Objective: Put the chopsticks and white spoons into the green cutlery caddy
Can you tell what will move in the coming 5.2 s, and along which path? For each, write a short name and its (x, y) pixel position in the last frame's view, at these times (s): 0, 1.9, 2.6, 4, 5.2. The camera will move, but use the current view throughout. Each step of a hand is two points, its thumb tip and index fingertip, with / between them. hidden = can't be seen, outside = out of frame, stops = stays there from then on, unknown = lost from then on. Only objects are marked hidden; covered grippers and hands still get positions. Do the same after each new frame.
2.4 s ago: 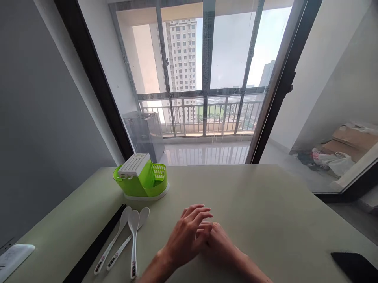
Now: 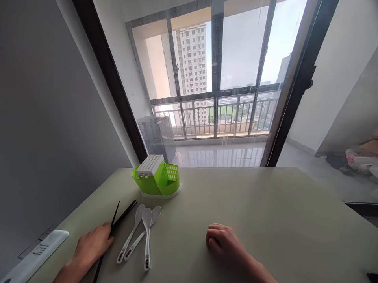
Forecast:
white spoon: (147, 233) (147, 233) (145, 225) hidden (221, 246)
two white spoons: (139, 230) (139, 230) (150, 229) hidden (225, 254)
right hand: (213, 242)/(211, 251) (214, 242)/(210, 249) (215, 241)/(211, 249) (225, 211)/(223, 211) (230, 211)/(227, 213)

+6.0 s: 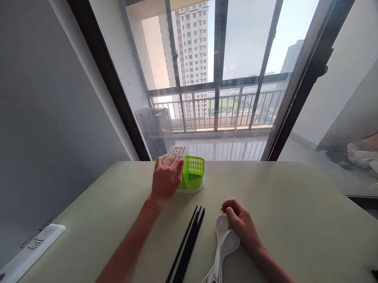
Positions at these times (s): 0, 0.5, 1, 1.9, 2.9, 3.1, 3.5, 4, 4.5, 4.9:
green cutlery caddy: (184, 171) (220, 175) (216, 181) stops
pair of black chopsticks: (184, 244) (184, 244) (184, 244) (181, 218) (178, 229) (178, 231) (179, 236) (173, 221) (171, 219) (175, 221)
left hand: (182, 162)/(183, 156) (225, 167)/(225, 165) (187, 206)/(186, 210) (186, 242)/(187, 231) (187, 235)/(184, 233) (187, 233)/(184, 234) (187, 230)/(183, 233) (174, 221)/(176, 222) (174, 216)/(177, 217) (179, 220)/(180, 223)
right hand: (226, 208)/(223, 210) (229, 206)/(227, 208) (237, 204)/(238, 188) (239, 206)/(244, 198) (239, 206)/(244, 198) (240, 205)/(244, 197) (238, 203)/(243, 195) (238, 203)/(242, 191) (239, 204)/(244, 191) (246, 220)/(243, 214)

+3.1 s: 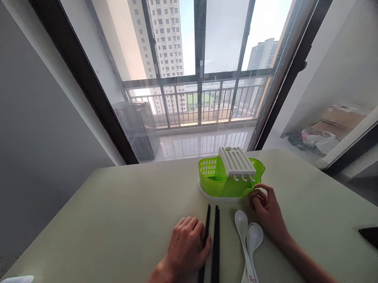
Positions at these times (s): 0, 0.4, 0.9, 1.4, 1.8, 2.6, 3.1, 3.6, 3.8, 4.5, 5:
pair of black chopsticks: (205, 242) (208, 250) (192, 232) (186, 231) (197, 235) (228, 249) (225, 236) (222, 229) (238, 191) (214, 159) (217, 151)
left hand: (205, 239)/(202, 241) (205, 235)/(201, 240) (186, 228)/(188, 229) (185, 223)/(189, 224) (196, 227)/(198, 231) (210, 249)/(217, 249) (220, 245)/(223, 245) (218, 240)/(221, 238) (209, 232)/(214, 223) (198, 220)/(204, 227) (223, 262)/(215, 249)
right hand: (253, 197)/(254, 189) (251, 196)/(252, 186) (251, 195)/(251, 183) (252, 196)/(252, 182) (268, 212)/(262, 207) (228, 238)/(236, 256) (222, 228)/(232, 244) (228, 213)/(229, 231) (256, 160)/(246, 176) (209, 141)/(215, 145) (209, 171)/(207, 170)

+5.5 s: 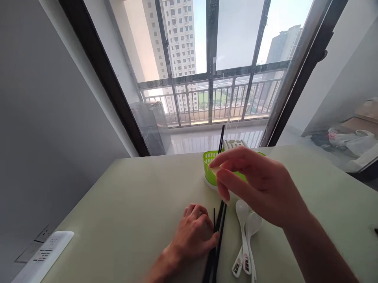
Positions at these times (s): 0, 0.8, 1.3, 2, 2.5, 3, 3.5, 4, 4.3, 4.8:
pair of black chopsticks: (213, 242) (212, 237) (206, 230) (223, 174) (227, 179) (233, 178) (235, 178) (237, 165) (219, 126) (226, 137)
left hand: (216, 236)/(212, 230) (217, 212)/(214, 216) (209, 212)/(209, 215) (212, 173)/(206, 171) (214, 180)/(214, 178) (215, 180)/(216, 178) (218, 182)/(220, 181) (209, 164)/(202, 161) (194, 128)/(184, 128) (219, 140)/(211, 140)
right hand: (214, 172)/(211, 171) (261, 158)/(253, 159) (248, 166)/(244, 171) (235, 161)/(230, 166) (216, 167)/(212, 158) (213, 165)/(215, 173) (216, 165)/(220, 173) (233, 162)/(224, 161) (284, 145)/(267, 145) (275, 155)/(260, 155)

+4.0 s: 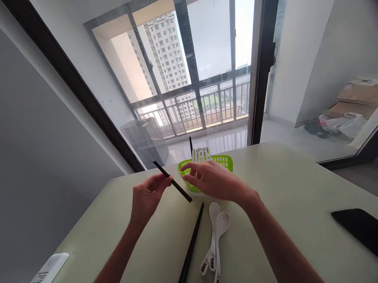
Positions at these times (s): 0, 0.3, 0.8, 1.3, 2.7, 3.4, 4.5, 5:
pair of black chopsticks: (173, 182) (159, 152) (187, 152) (187, 156) stops
pair of black chopsticks: (193, 242) (193, 242) (193, 242) (193, 242) (187, 219) (187, 223) (186, 219) (185, 218)
left hand: (172, 179)/(169, 176) (157, 150)/(153, 149) (191, 152)/(187, 153) (170, 189)/(169, 193) (191, 222)/(193, 219) (195, 227)/(199, 223) (192, 219)/(196, 212) (192, 218)/(196, 210)
right hand: (184, 176)/(182, 175) (219, 157)/(213, 157) (216, 166)/(212, 165) (210, 168)/(208, 168) (171, 198)/(172, 198) (175, 190)/(187, 205) (174, 191)/(190, 206) (173, 192)/(192, 206)

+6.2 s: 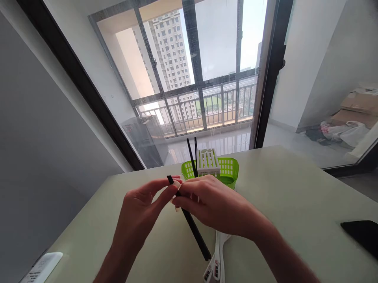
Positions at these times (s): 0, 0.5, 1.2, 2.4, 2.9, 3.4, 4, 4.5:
pair of black chopsticks: (188, 218) (161, 147) (187, 158) stops
white spoon: (217, 244) (217, 244) (217, 244) (217, 244) (214, 236) (212, 229) (196, 226) (192, 161)
left hand: (179, 182)/(176, 181) (149, 125)/(146, 127) (186, 142)/(182, 143) unknown
right hand: (174, 202)/(185, 213) (201, 199)/(206, 203) (195, 232)/(204, 222) (214, 212)/(204, 205) (214, 214)/(205, 203) (207, 209)/(207, 208) (198, 196)/(203, 207) (203, 157)/(203, 154)

